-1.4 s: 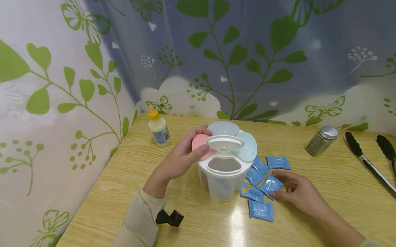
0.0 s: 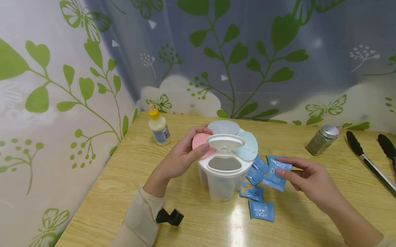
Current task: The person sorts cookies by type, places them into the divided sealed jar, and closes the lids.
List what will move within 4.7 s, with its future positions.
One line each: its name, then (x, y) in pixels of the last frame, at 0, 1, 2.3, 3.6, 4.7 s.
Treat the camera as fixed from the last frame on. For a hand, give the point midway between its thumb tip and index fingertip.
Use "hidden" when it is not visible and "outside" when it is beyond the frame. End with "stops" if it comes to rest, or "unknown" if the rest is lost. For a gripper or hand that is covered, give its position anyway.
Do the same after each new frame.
blue cookie packet: (277, 174) (248, 152) hidden hidden hidden
right hand: (273, 163) (250, 144) (265, 152) (259, 199) (258, 207)

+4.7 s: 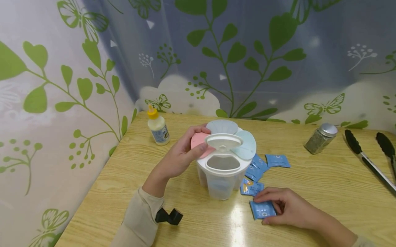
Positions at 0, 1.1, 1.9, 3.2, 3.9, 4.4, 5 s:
blue cookie packet: (263, 209) (271, 205) (274, 194) (232, 157) hidden hidden hidden
right hand: (256, 206) (266, 202) (271, 189) (233, 154) (234, 157) (250, 161) (260, 172)

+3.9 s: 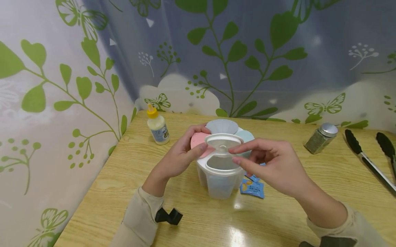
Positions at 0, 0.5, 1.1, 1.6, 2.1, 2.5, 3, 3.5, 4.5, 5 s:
blue cookie packet: (252, 189) (252, 189) (252, 189) (252, 189) (252, 188) (252, 188) (253, 189) (255, 184) (271, 177) (276, 167)
right hand: (234, 157) (250, 161) (260, 172) (258, 180) (251, 184) (249, 188) (249, 187) (251, 182) (269, 171) (275, 162)

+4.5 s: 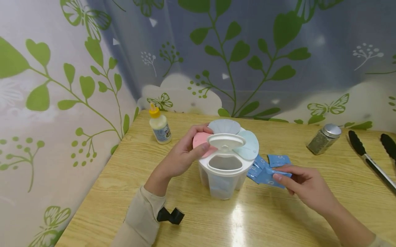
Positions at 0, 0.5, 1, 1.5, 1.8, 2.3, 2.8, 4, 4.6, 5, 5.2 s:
blue cookie packet: (273, 178) (278, 167) (255, 157) (227, 159) hidden hidden hidden hidden hidden hidden hidden
right hand: (271, 172) (277, 162) (256, 155) (240, 156) (241, 157) (258, 156) (268, 158) (252, 171) stops

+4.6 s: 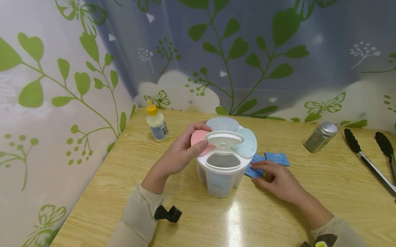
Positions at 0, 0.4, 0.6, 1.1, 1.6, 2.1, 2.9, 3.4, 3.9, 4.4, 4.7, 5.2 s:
blue cookie packet: (254, 171) (254, 173) (256, 173) (256, 176) (259, 181) (266, 177) (264, 164) (241, 147) (215, 161) stops
right hand: (249, 171) (249, 172) (250, 171) (252, 172) (257, 173) (264, 169) (267, 159) (249, 146) (231, 156) (247, 157) (260, 158) (266, 152)

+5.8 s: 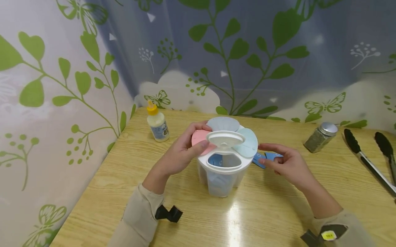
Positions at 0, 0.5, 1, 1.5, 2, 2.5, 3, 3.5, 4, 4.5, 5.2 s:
blue cookie packet: (259, 161) (263, 160) (261, 162) (262, 157) (268, 152) (272, 153) (280, 152) (264, 151) (235, 149) (222, 162) (222, 162)
right hand: (257, 151) (253, 157) (253, 158) (258, 153) (263, 149) (269, 153) (273, 152) (262, 149) (237, 148) (235, 152) (263, 156)

